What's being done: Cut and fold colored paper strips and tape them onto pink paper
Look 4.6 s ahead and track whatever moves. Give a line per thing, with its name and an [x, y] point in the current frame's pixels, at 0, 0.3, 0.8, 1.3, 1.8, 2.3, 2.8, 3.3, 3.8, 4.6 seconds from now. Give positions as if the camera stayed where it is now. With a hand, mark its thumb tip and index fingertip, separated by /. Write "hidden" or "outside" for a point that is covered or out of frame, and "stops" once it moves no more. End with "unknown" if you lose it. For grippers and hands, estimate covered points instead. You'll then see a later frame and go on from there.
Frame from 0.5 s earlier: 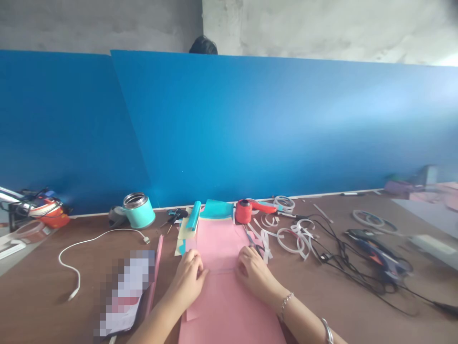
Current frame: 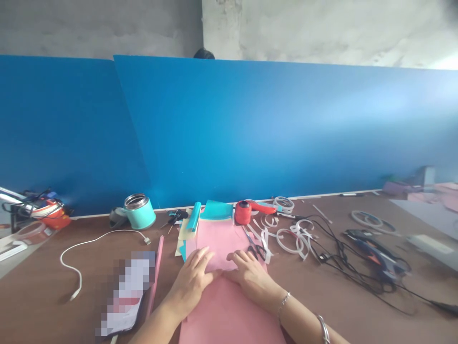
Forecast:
stack of pink, yellow and blue paper sheets: [217, 247] [216, 246] [217, 247] [217, 244] [217, 240] [219, 203] [216, 243] stops
left hand: [212, 273]/[223, 268] [195, 273]/[209, 278] [186, 273]/[196, 277] [198, 265]/[204, 270] [219, 254]/[215, 257] [208, 233]/[211, 239] [205, 269]/[208, 278] [203, 262]/[200, 269] [202, 262]/[198, 269] [207, 263]/[222, 256]
right hand: [233, 272]/[221, 276] [244, 270]/[231, 275] [250, 275]/[239, 276] [245, 265]/[242, 271] [245, 254]/[241, 260] [246, 244]/[242, 228] [239, 264]/[237, 273] [242, 259]/[242, 266] [242, 259]/[246, 265] [240, 258]/[236, 254]

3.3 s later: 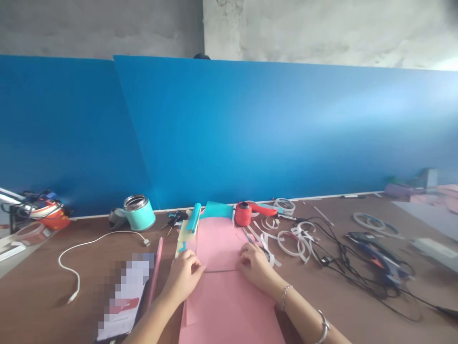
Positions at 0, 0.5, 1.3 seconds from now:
left hand: [202, 265]/[199, 271] [202, 264]/[197, 271] [207, 266]/[221, 258]
right hand: [242, 261]/[242, 269] [242, 261]/[246, 268] [240, 261]/[236, 256]

